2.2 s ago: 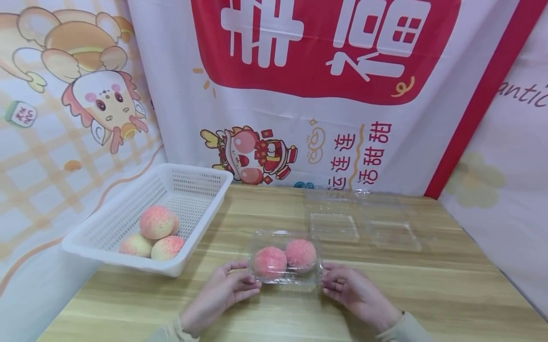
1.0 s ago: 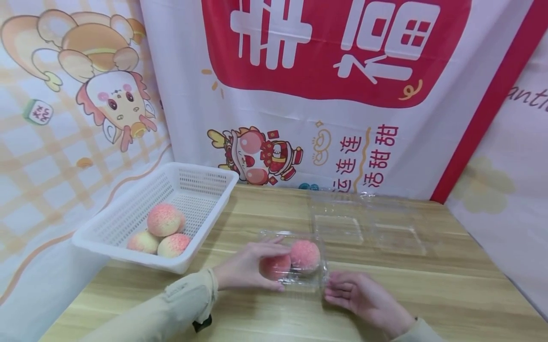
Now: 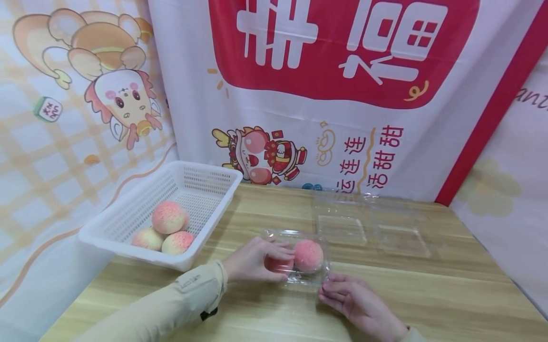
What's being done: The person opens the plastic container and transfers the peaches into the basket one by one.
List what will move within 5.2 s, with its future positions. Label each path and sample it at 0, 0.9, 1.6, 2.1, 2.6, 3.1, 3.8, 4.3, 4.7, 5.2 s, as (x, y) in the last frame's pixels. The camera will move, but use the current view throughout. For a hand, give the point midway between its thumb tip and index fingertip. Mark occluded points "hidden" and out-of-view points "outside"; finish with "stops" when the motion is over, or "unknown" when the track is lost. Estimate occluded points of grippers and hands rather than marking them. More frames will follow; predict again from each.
clear plastic clamshell container: (296, 259) (297, 260) (296, 259) (298, 260) (298, 259) (295, 260) (293, 258) (292, 253) (292, 250) (292, 246)
left hand: (288, 267) (289, 266) (287, 267) (288, 266) (289, 265) (287, 250) (288, 239) (288, 225) (290, 217) (290, 205)

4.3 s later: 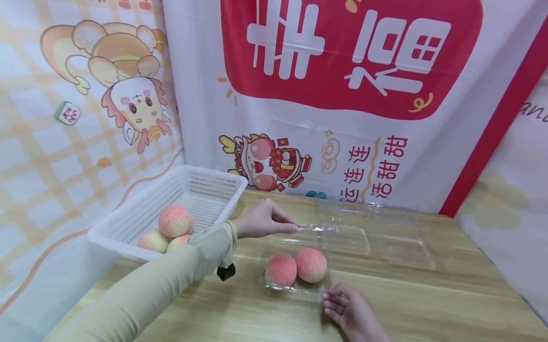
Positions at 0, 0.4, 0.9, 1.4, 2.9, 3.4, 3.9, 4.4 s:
clear plastic clamshell container: (296, 258) (296, 255) (296, 251) (297, 247) stops
left hand: (293, 230) (294, 222) (295, 211) (295, 193) (280, 246) (278, 250) (280, 253) (286, 262)

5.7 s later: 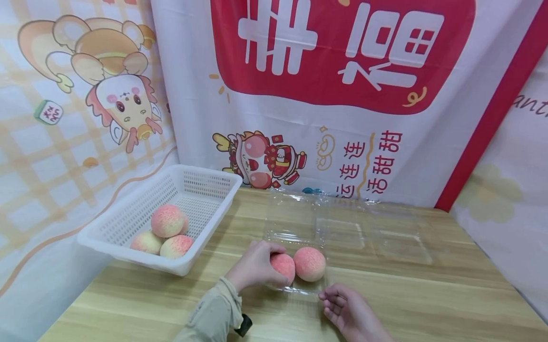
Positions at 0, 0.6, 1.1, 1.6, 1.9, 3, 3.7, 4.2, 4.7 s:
pink peach: (282, 269) (281, 270) (281, 264) (280, 249) (281, 248) (269, 204) (244, 171) (203, 185) (195, 205)
left hand: (284, 267) (284, 271) (285, 259) (281, 240) (279, 237) (264, 193) (239, 161) (203, 175) (194, 195)

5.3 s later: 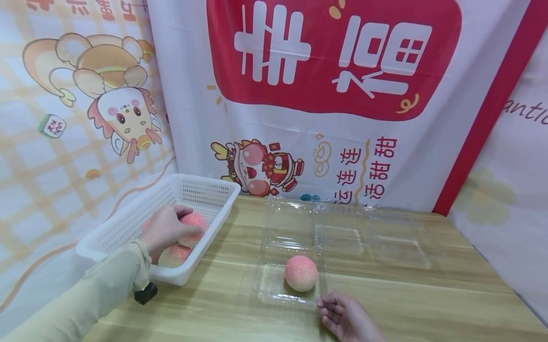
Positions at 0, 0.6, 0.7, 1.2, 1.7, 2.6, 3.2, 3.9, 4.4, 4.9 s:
pink peach: (193, 228) (183, 203) stops
left hand: (195, 218) (197, 212) (197, 210) (201, 205) (212, 200) (282, 246) (296, 256) (297, 268) (299, 271) (302, 274)

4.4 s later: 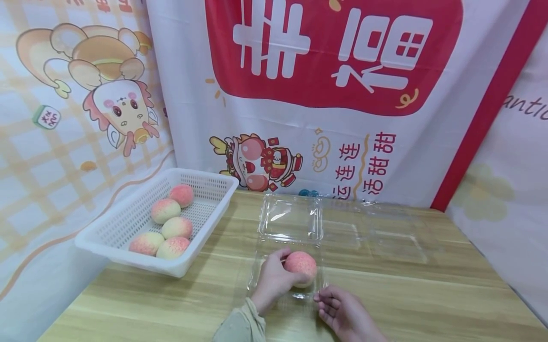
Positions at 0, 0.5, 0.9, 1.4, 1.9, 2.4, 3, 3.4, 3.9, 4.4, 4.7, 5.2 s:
pink and yellow peach: (301, 269) (302, 271) (302, 272) (303, 272) (301, 260) (299, 253) (296, 248) (297, 246) (295, 244) (289, 238) (280, 226) (248, 217)
left hand: (296, 265) (299, 268) (298, 265) (300, 268) (301, 256) (297, 248) (293, 243) (292, 242) (291, 239) (285, 233) (275, 222) (243, 213)

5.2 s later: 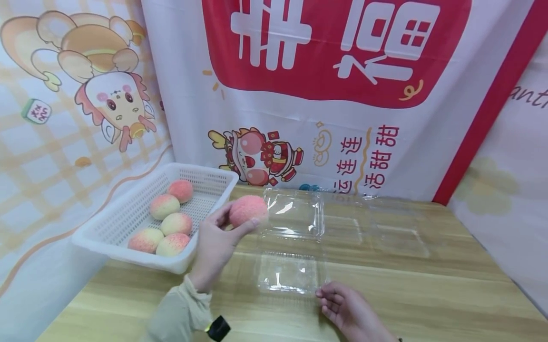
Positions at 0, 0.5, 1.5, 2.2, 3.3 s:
clear plastic clamshell container: (291, 243) (289, 243) (288, 245) (286, 246) (276, 257)
pink and yellow peach: (248, 214) (177, 208) (160, 222) stops
left hand: (243, 210) (175, 202) (159, 216) (161, 211) unknown

